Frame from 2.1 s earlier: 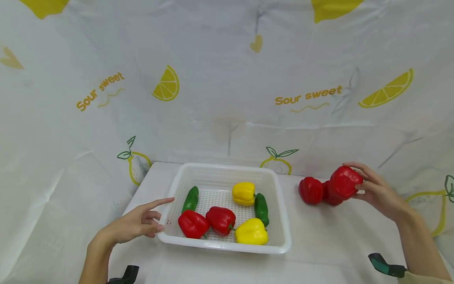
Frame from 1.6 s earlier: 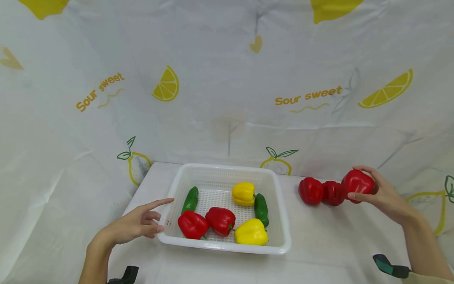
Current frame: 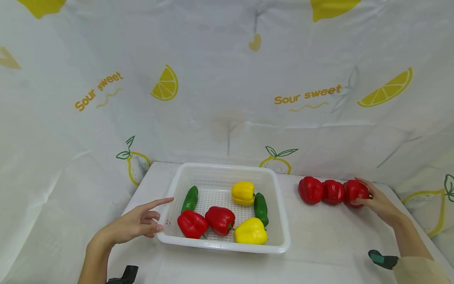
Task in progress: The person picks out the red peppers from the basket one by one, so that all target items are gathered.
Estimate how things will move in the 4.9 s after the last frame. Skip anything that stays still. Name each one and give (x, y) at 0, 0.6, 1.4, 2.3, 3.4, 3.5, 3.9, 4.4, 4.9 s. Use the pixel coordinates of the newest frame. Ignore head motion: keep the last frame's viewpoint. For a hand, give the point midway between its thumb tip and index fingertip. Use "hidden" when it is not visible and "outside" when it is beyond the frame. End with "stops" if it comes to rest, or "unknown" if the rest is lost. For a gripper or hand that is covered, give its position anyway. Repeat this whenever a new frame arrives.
right hand: (361, 189) (361, 186) (362, 181) (337, 166) (254, 175) (247, 176) (228, 186) (220, 204) (221, 217)

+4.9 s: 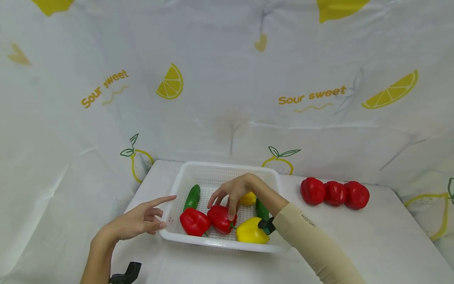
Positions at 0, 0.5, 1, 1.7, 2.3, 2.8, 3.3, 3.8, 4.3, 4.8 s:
red bell pepper: (222, 219) (222, 220) (223, 215) (230, 188) (248, 179) (264, 176) (278, 185) (296, 183) (311, 192) (317, 205)
right hand: (223, 216) (226, 219) (226, 214) (234, 185) (250, 179) (265, 177) (281, 185) (305, 184) (323, 190) (326, 197)

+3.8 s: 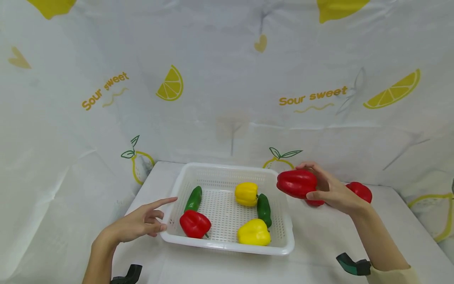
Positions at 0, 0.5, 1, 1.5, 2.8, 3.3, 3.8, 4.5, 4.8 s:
red bell pepper: (297, 184) (313, 194) (319, 206) (321, 211) (325, 215) stops
right hand: (307, 185) (325, 191) (328, 198) (330, 203) (335, 209) (337, 208) (336, 195) (306, 185) (291, 182)

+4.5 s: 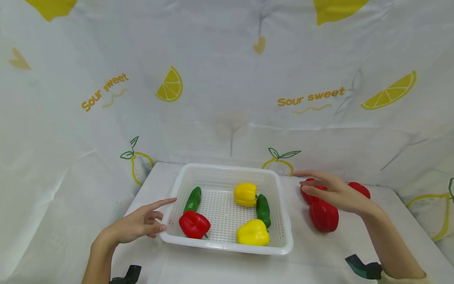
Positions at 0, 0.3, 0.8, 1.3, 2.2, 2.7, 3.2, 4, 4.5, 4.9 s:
red bell pepper: (194, 225) (194, 225) (194, 225) (194, 225) (194, 225) (194, 225) (194, 225) (195, 223) (206, 204) (223, 196)
right hand: (304, 185) (290, 182) (266, 183) (240, 189) (203, 207) (200, 219) (199, 224) (200, 224) (211, 205) (228, 198)

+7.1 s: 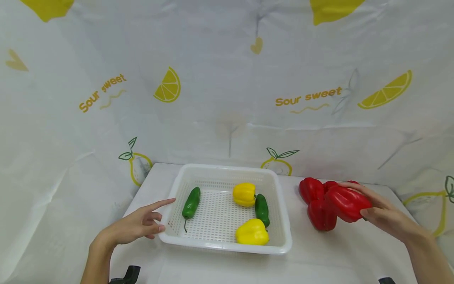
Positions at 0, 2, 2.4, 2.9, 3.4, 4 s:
red bell pepper: (348, 203) (359, 211) (351, 219) (349, 219) stops
right hand: (356, 200) (366, 201) (356, 209) stops

